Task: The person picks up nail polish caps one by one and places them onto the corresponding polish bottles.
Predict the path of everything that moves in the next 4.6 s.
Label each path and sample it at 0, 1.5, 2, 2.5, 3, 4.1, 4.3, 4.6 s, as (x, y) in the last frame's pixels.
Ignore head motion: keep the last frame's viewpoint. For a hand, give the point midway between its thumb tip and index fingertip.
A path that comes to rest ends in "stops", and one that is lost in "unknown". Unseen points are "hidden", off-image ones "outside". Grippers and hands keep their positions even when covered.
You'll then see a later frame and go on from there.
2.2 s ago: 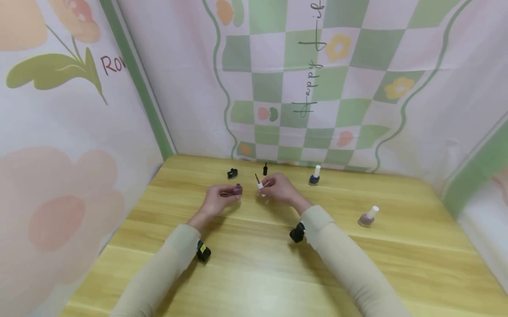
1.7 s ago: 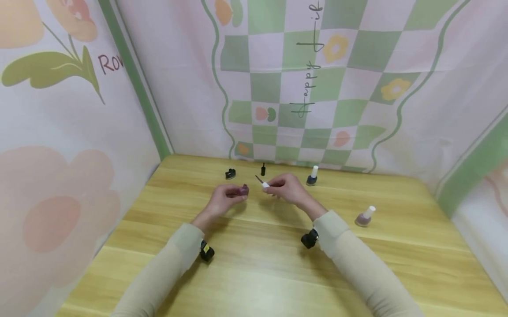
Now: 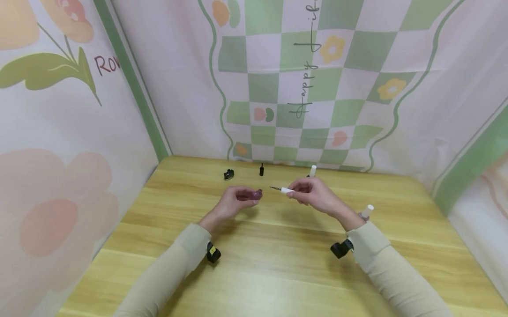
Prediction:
purple nail polish bottle: (257, 195) (266, 201) (267, 202) (267, 202) (268, 203) stops
white brush cap: (287, 191) (288, 192) (287, 193) (285, 194) (283, 196) (281, 199) stops
left hand: (269, 198) (277, 204) (278, 204) (279, 205) (280, 206) stops

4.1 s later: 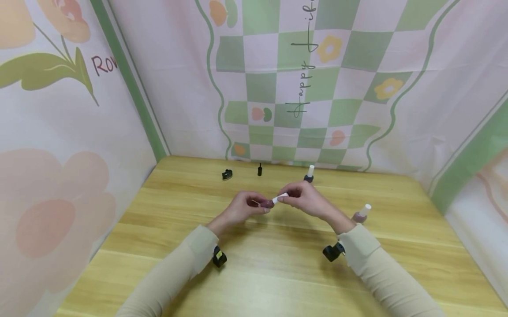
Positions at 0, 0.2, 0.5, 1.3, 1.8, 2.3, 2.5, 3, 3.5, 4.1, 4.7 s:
right hand: (289, 198) (291, 197) (293, 199) (295, 202) (291, 198) (297, 202) (295, 200) (294, 202) (293, 202) (292, 204) (295, 207)

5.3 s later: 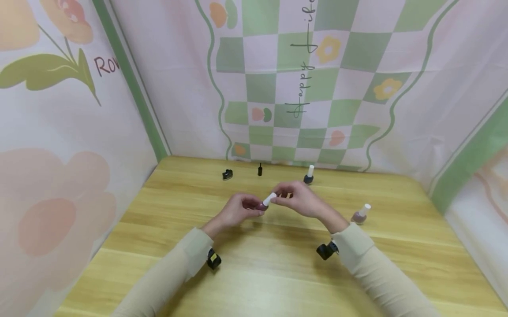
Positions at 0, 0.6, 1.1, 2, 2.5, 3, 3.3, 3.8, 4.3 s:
purple nail polish bottle: (262, 207) (247, 206) (240, 204) (211, 190) (207, 194) stops
white brush cap: (269, 199) (251, 197) (243, 195) (211, 180) (206, 185) stops
left hand: (275, 210) (260, 207) (253, 205) (224, 190) (220, 193) (219, 192) (215, 189) (209, 191) (227, 191)
right hand: (281, 199) (262, 197) (254, 194) (223, 179) (217, 185) (232, 182) (246, 181) (266, 182) (280, 181)

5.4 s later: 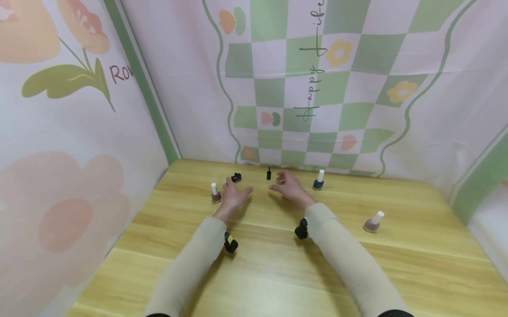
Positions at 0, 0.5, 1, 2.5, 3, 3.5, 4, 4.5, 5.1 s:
black nail polish bottle: (237, 178) (237, 178) (236, 178) (238, 179) (258, 187) (272, 193) (273, 195) stops
black brush cap: (269, 175) (269, 175) (268, 174) (270, 174) (278, 183) (290, 185) (295, 185) stops
left hand: (249, 182) (247, 179) (248, 177) (252, 181) (271, 190) (284, 197) (286, 198) (287, 200) (289, 201)
right hand: (285, 179) (283, 175) (281, 175) (280, 175) (288, 186) (299, 189) (306, 188) (312, 184) (312, 185)

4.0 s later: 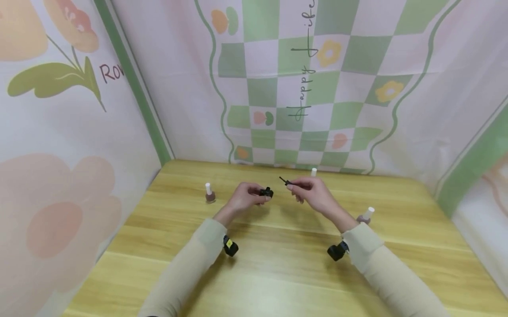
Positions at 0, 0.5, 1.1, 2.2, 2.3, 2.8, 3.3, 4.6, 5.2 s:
black brush cap: (288, 183) (294, 182) (291, 183) (291, 187) (291, 188) (290, 190) (290, 192) stops
left hand: (280, 196) (281, 198) (282, 199) (286, 202) stops

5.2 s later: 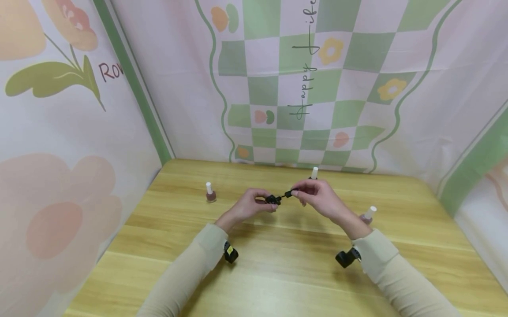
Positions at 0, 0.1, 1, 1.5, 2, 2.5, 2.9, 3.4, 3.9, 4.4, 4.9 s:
black brush cap: (289, 194) (288, 195) (284, 197) (282, 198) (282, 200) (283, 202) (284, 204) (285, 202) (284, 204) (284, 200) (282, 204)
right hand: (303, 191) (303, 191) (299, 195) (297, 196) (296, 198) (299, 202) stops

